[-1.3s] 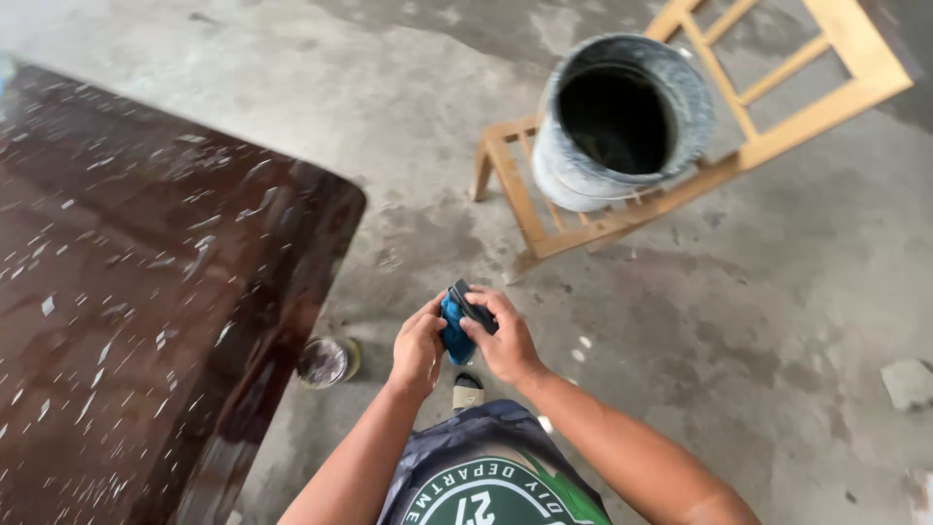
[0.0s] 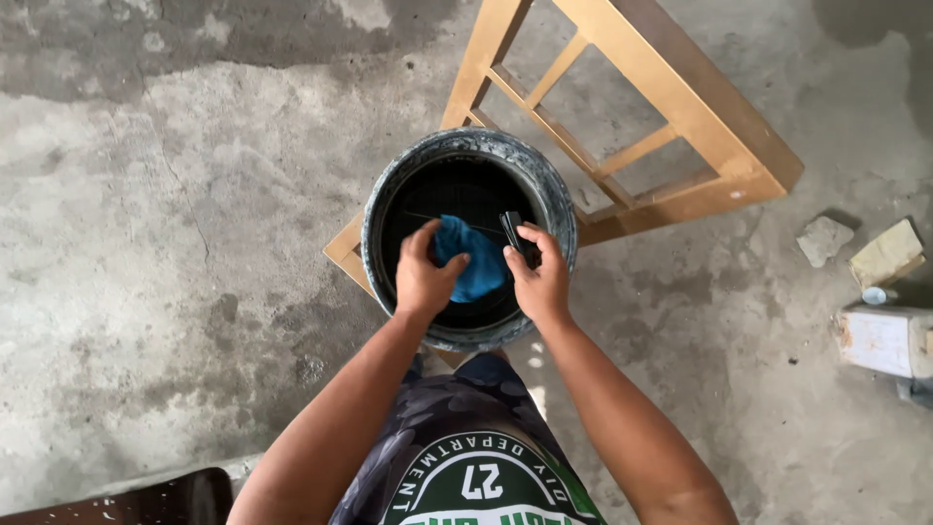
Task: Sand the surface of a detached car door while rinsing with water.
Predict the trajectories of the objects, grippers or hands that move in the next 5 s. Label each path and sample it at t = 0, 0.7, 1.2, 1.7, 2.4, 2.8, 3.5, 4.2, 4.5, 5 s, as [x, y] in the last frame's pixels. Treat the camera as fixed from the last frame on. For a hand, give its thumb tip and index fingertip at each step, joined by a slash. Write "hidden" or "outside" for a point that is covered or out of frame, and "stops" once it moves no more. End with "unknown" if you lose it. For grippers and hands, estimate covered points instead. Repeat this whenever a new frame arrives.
blue cloth: [469, 258] [433, 242] [469, 244] [465, 225] [459, 264] [451, 270] [428, 273] outside outside outside
dark sandpaper block: [518, 238] [498, 251] [512, 222] [491, 238] [482, 278] [481, 285] [464, 269] [243, 511] outside outside
left hand: [464, 261]/[436, 228] [456, 264]/[446, 251] [467, 244]/[472, 240] [477, 230]/[464, 223] [466, 274]/[457, 279] [459, 285]/[451, 287] [436, 288]/[430, 280] outside outside outside
right hand: [506, 254]/[517, 233] [513, 271]/[503, 257] [510, 231]/[510, 220] [487, 227]/[480, 220] [476, 284]/[476, 265] [476, 293]/[479, 277] [454, 280]/[447, 267] [262, 514]/[244, 501] outside outside

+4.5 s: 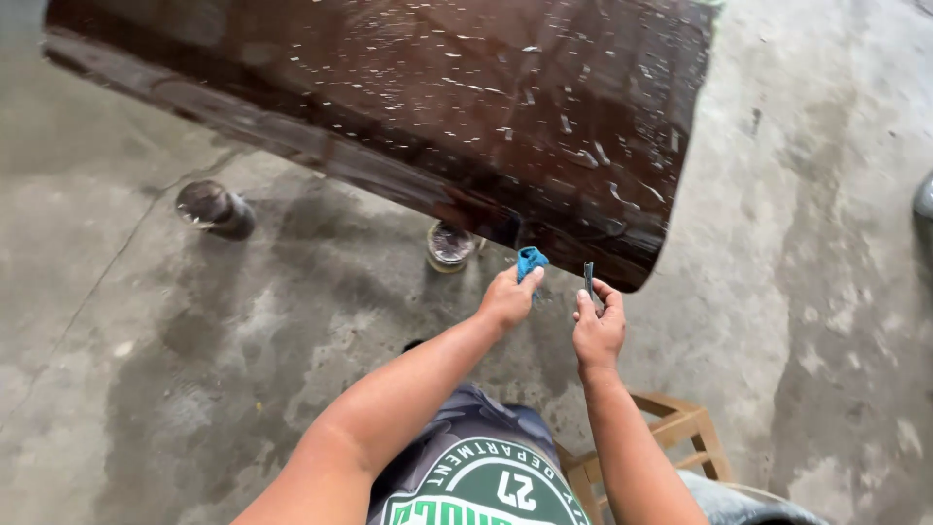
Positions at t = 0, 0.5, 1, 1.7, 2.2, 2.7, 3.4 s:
blue cloth: [531, 264] [361, 192] [377, 64] [379, 65] [396, 80] stops
dark sandpaper block: [589, 280] [466, 181] [482, 113] [393, 45] [319, 63] [294, 40] [292, 43]
left hand: [541, 270]/[542, 277] [366, 185]/[376, 196] [421, 110]/[391, 55] [392, 73]/[401, 78] [320, 57]/[330, 64] [289, 22]/[297, 33] [273, 30]/[275, 44]
right hand: [582, 292]/[590, 282] [464, 192]/[469, 183] [475, 120]/[481, 108] [391, 65]/[395, 34] [316, 39]/[320, 46] [310, 19]/[306, 29] [315, 23]/[308, 33]

